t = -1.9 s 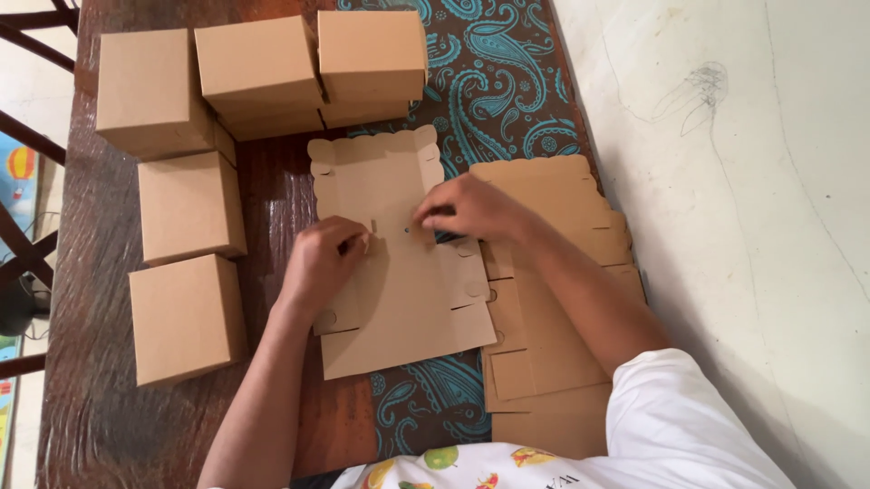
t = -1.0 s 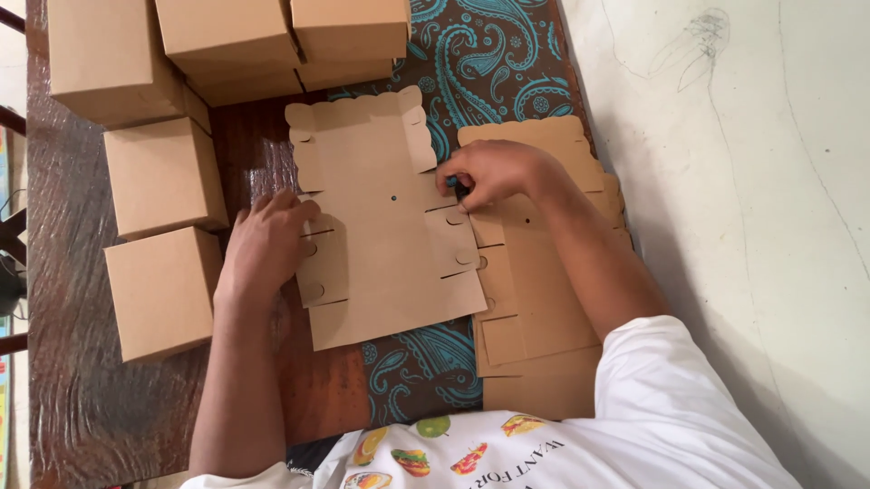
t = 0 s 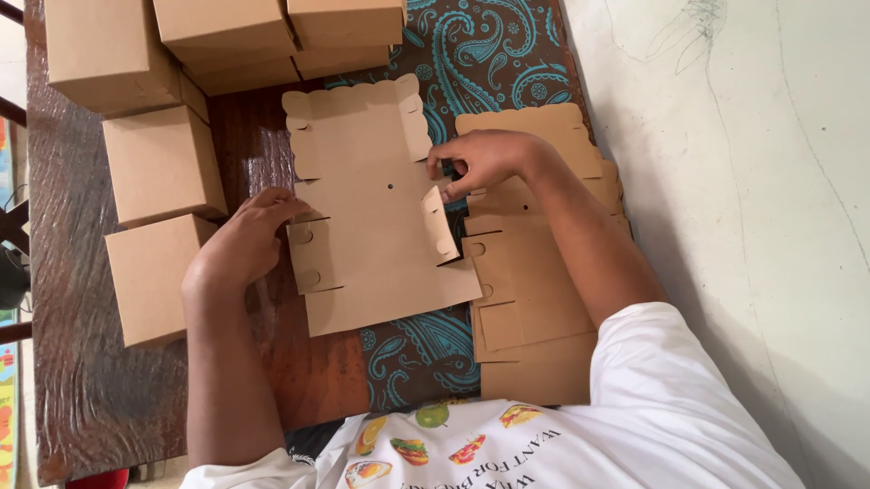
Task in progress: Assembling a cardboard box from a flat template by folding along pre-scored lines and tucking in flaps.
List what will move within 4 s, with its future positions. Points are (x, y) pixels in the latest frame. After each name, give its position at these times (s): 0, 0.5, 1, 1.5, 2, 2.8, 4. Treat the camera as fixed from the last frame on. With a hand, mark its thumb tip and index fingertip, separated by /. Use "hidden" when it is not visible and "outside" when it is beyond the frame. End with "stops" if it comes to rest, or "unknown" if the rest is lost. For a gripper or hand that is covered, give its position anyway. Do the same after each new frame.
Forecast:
left hand: (276, 245)/(306, 214) (306, 250)/(307, 212) (291, 259)/(304, 205) (330, 243)/(300, 192) (359, 244)/(344, 186) (309, 270)/(340, 245) (377, 296)/(349, 259)
right hand: (442, 198)/(430, 173) (412, 215)/(430, 163) (410, 216)/(429, 160) (409, 215)/(431, 160) (414, 220)/(433, 163) (439, 249)/(437, 242) (438, 274)/(441, 240)

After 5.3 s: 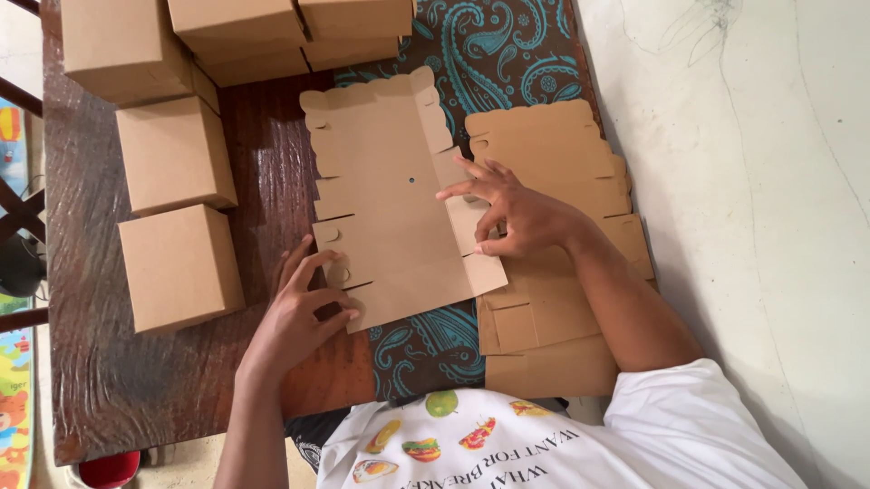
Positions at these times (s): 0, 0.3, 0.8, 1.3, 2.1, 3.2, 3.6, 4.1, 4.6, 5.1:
left hand: (361, 317)/(346, 309) (353, 311)/(332, 300) (356, 210)/(344, 205) (416, 133)/(407, 102) (419, 140)/(429, 119) (409, 138)/(419, 88) (413, 140)/(423, 104) (410, 141)/(423, 109) (409, 137)/(422, 106) (408, 137)/(419, 116)
right hand: (478, 251)/(488, 252) (476, 251)/(485, 250) (473, 173)/(461, 141) (425, 88)/(416, 56) (427, 73)/(429, 44) (424, 83)/(419, 91) (428, 71)/(422, 65) (436, 70)/(442, 68) (432, 88)/(420, 75) (428, 87)/(427, 76)

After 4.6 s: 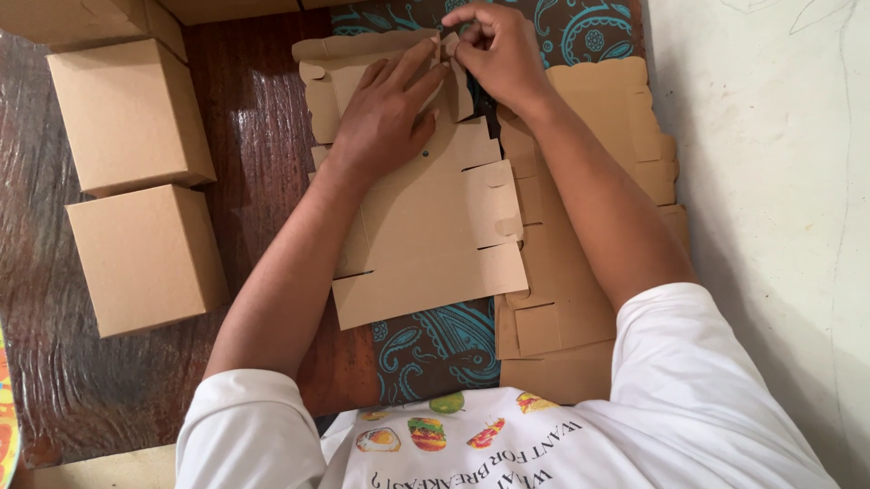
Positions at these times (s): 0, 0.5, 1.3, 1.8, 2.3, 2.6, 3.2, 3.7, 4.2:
left hand: (428, 108)/(446, 69) (427, 108)/(442, 81) (427, 99)/(426, 101) (443, 121)/(440, 105) (449, 124)/(443, 109) (446, 121)/(448, 95) (445, 114)/(439, 91) stops
right hand: (458, 43)/(443, 25) (453, 42)/(453, 27) (457, 43)/(474, 53) (452, 44)/(454, 37) (450, 39)/(456, 26) (450, 39)/(460, 23) (456, 34)/(451, 33) (452, 37)/(459, 29) (442, 37)/(453, 36)

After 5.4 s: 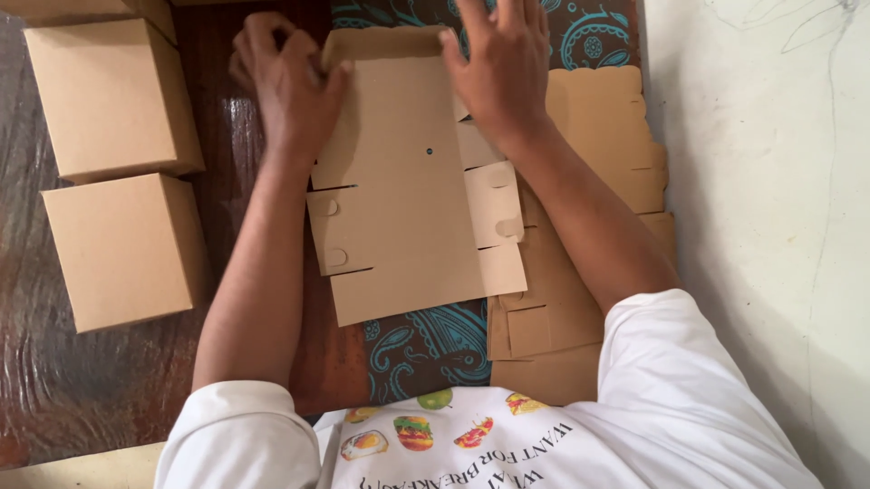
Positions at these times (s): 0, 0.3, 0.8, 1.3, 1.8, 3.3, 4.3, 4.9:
left hand: (346, 66)/(313, 74) (340, 60)/(348, 62) (333, 44)/(325, 30) (339, 50)/(341, 39) (335, 47)/(340, 38) (327, 41)/(328, 33) (334, 44)/(344, 37) (321, 60)/(316, 75)
right hand: (454, 30)/outside (384, 107)/(373, 39) (376, 128)/(357, 52) (375, 132)/(355, 67) (373, 135)/(351, 62) (374, 137)/(351, 67) (372, 145)/(348, 79) (365, 176)/(337, 124)

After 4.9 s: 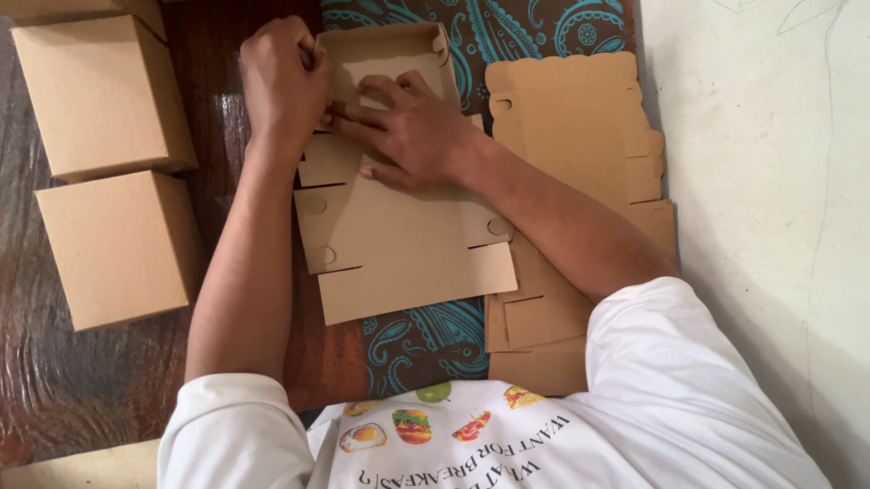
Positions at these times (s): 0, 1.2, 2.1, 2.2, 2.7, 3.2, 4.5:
brown cardboard box template: (397, 171) (386, 133) (386, 136) stops
left hand: (311, 54)/(307, 69) (453, 203)/(439, 113) (452, 199)/(441, 109) (455, 193)/(452, 124) (452, 187)/(458, 129) (447, 183)/(460, 132) (448, 191)/(447, 160)
right hand: (358, 169)/(328, 117) (446, 120)/(438, 53) (468, 146)/(451, 145) (471, 153)/(449, 157) (482, 116)/(467, 96) (473, 119)/(466, 98) (477, 128)/(469, 110)

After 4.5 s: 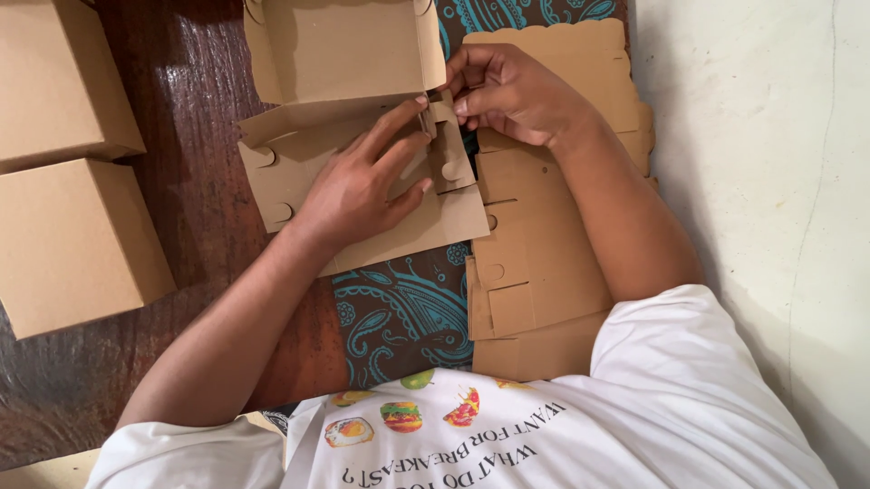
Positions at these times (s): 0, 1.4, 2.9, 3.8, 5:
brown cardboard box template: (356, 125) (356, 125) (361, 123) (357, 104) (359, 102)
left hand: (424, 180)/(422, 146) (419, 176)/(429, 134) (315, 162)/(286, 168) (250, 148)/(199, 100) (269, 146)/(248, 110)
right hand: (455, 109)/(446, 89) (444, 111)/(429, 90) (394, 115)/(422, 74) (308, 213)/(289, 128) (313, 216)/(281, 137)

